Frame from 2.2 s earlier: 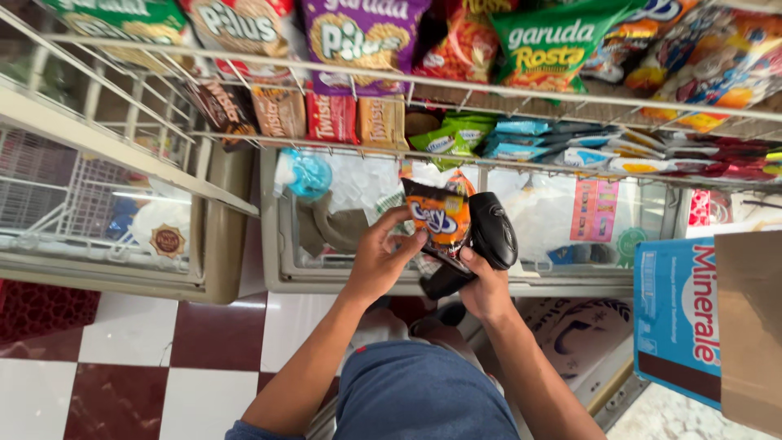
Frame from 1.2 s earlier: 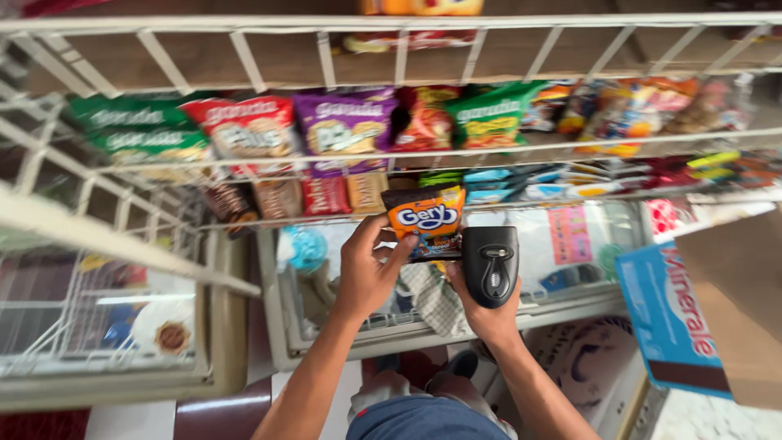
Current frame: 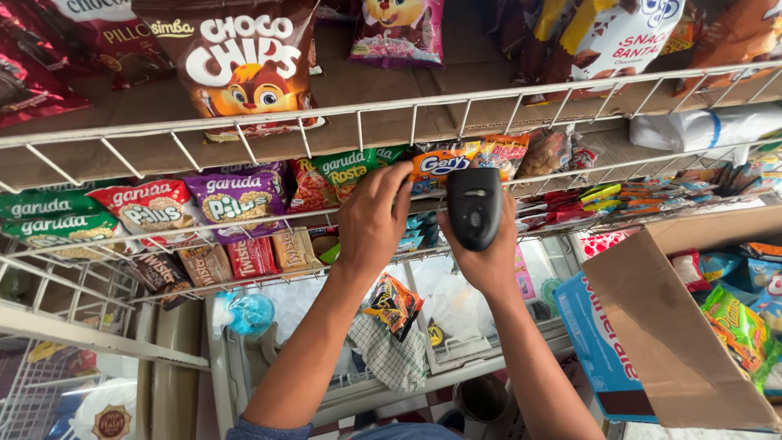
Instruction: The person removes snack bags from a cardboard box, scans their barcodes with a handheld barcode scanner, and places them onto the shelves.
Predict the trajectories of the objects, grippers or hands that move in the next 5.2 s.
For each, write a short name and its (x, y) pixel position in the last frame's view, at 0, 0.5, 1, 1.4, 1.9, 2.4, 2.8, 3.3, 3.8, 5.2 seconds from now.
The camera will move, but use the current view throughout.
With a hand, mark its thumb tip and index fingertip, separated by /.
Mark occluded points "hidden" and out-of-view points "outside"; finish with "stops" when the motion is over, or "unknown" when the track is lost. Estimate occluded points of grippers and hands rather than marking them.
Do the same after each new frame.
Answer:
black handheld barcode scanner: (474, 207) (451, 220) (453, 297) (426, 321) (440, 317) (452, 312) (459, 310) (460, 314) (457, 321) (427, 352)
orange Gery snack bag: (442, 165) (424, 184) stops
black and orange Piattos bag: (393, 306) (393, 306) (393, 306) (387, 295) (390, 297) (398, 307) (395, 319) (395, 315) (409, 338) (375, 323)
left hand: (409, 185)/(406, 166) (409, 223)/(408, 205) (385, 307)/(374, 301) (383, 321)/(378, 309) (362, 321)/(366, 319) (404, 346)/(393, 313) (396, 333)/(387, 319) (384, 326)/(383, 328) (407, 338)/(393, 320) (374, 327)/(359, 313)
right hand: (441, 217)/(467, 192) (426, 243)/(454, 187) (431, 308)/(434, 293) (409, 334)/(410, 325) (420, 333)/(425, 321) (434, 329)/(437, 317) (437, 323)/(441, 318) (435, 329)/(439, 322) (431, 344)/(439, 336) (411, 375)/(415, 371)

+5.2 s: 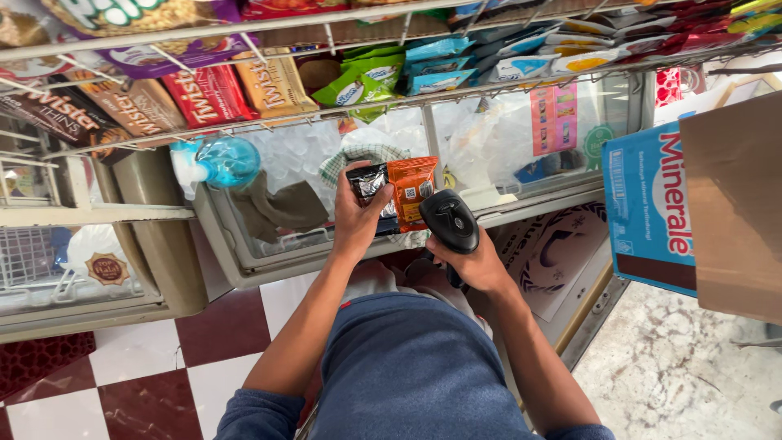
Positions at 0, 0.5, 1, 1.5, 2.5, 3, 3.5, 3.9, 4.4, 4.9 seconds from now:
black handheld barcode scanner: (450, 221) (516, 183) outside outside hidden hidden hidden outside outside outside
black and orange Piattos bag: (393, 196) (463, 196) (764, 167) hidden hidden hidden hidden hidden hidden hidden
left hand: (390, 187)/(370, 166) (443, 235)/(458, 238) (616, 225)/(688, 185) unknown
right hand: (428, 244)/(433, 239) (522, 193)/(496, 192) (707, 208)/(765, 185) outside unknown

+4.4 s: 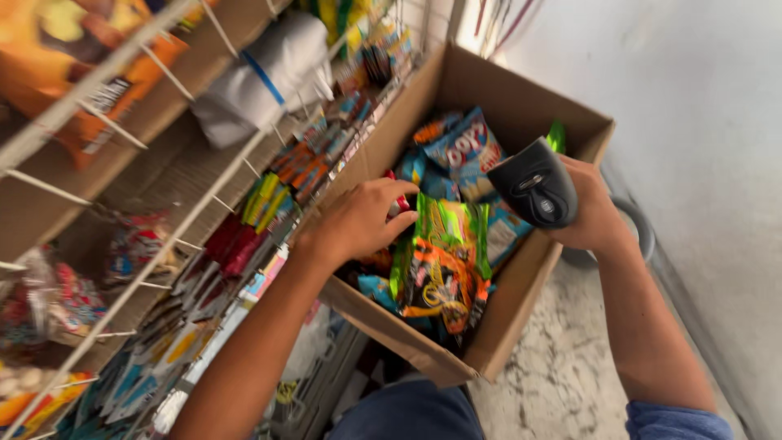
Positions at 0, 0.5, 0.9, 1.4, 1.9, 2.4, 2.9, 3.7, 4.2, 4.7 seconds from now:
black handheld barcode scanner: (535, 185) (497, 226) (497, 236) (491, 274) (325, 407) (281, 390) (255, 366) (248, 419) (272, 397) (274, 394)
black and orange Piattos bag: (440, 284) (440, 284) (448, 297) (411, 296) outside outside outside outside outside outside
green Piattos bag: (452, 224) (452, 224) (452, 224) (407, 173) (232, 388) outside outside stops
left hand: (416, 216)/(415, 189) (430, 282)/(445, 231) (435, 258)/(438, 248) (378, 229)/(383, 220) (249, 431)/(246, 418) outside outside outside outside outside
right hand: (521, 213)/(516, 177) (519, 247)/(496, 207) (522, 259)/(495, 216) (485, 293)/(467, 238) (335, 432)/(317, 379) (280, 430)/(279, 416) (250, 398)/(249, 392) outside/(242, 429) (255, 437)/(251, 414) (254, 435)/(259, 415)

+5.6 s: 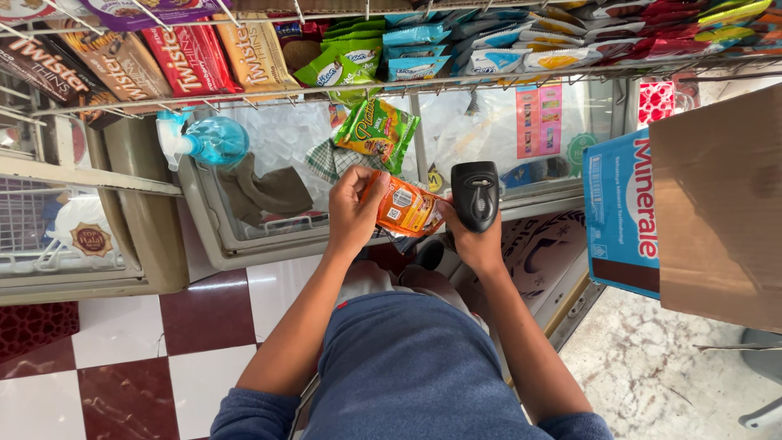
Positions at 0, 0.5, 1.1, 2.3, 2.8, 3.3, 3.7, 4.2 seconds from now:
black handheld barcode scanner: (475, 194) (471, 197) (439, 226) (402, 195) (412, 209) (478, 191) (517, 183) (626, 204)
black and orange Piattos bag: (406, 208) (406, 201) (413, 198) (354, 179) (344, 195) (412, 159) (458, 149) (572, 172)
green and white checkered cloth: (332, 160) (332, 160) (332, 160) (350, 201) (370, 186) (441, 167) (499, 114) (499, 114)
left hand: (385, 177)/(382, 184) (387, 171)/(381, 181) (400, 176)/(393, 181) (335, 206)/(336, 205) (314, 208)/(318, 209) (387, 187)/(385, 188) (439, 191)/(431, 187) (538, 181)/(538, 144)
right hand: (440, 205)/(446, 201) (451, 208)/(461, 200) (440, 249)/(440, 223) (377, 214)/(383, 203) (388, 225)/(396, 215) (443, 198)/(453, 197) (487, 183)/(496, 174) (580, 203)/(570, 181)

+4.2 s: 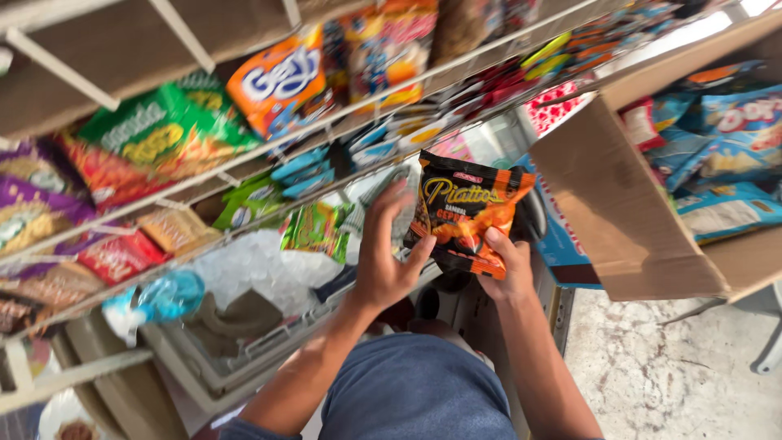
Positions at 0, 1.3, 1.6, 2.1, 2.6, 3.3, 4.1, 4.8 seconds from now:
black handheld barcode scanner: (530, 218) outside outside outside outside (753, 68) (427, 271) (386, 256)
black and orange Piattos bag: (468, 214) hidden hidden outside outside hidden hidden hidden
green Piattos bag: (318, 230) (318, 230) (318, 230) (318, 230) (318, 230) (318, 230) (311, 242) (320, 247)
green and white checkered cloth: (373, 196) (373, 196) (373, 196) (373, 196) (373, 196) (373, 196) (373, 196) (366, 249)
right hand: (492, 232)/(481, 212) outside outside outside outside (702, 106)/(732, 18) (451, 260)/(417, 253) (397, 273)/(388, 251)

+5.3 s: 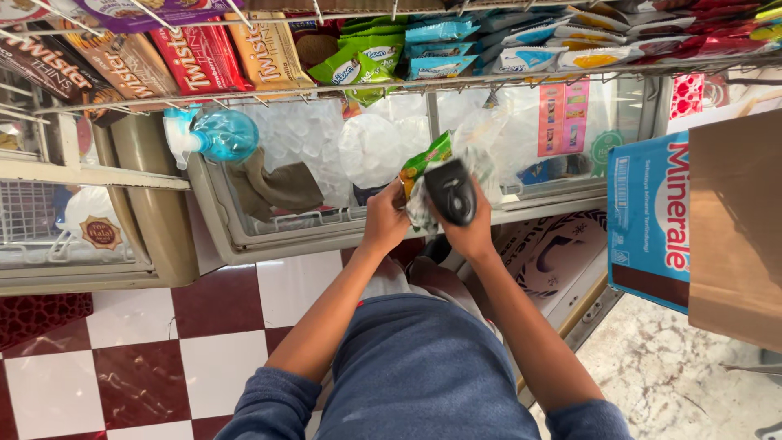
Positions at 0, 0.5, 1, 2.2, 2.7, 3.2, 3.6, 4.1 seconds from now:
black handheld barcode scanner: (450, 192) (469, 184) (426, 224) (436, 185) (435, 182) (415, 196) (384, 224) (399, 208)
green Piattos bag: (424, 163) (397, 172) (384, 189) (384, 200) (377, 181) (345, 162) (340, 154) (343, 152)
green and white checkered cloth: (446, 186) (442, 175) (393, 255) (383, 142) stops
left hand: (418, 198)/(413, 178) (382, 188)/(382, 176) (368, 186)/(396, 181) (369, 190)/(372, 180) (388, 220)/(391, 196) (361, 207)/(355, 167) stops
right hand: (431, 204)/(445, 183) (452, 204)/(467, 174) (412, 248)/(417, 216) (408, 199)/(413, 187) (410, 186)/(428, 175) (397, 216)/(405, 212) (368, 247)/(379, 246) (373, 230)/(384, 225)

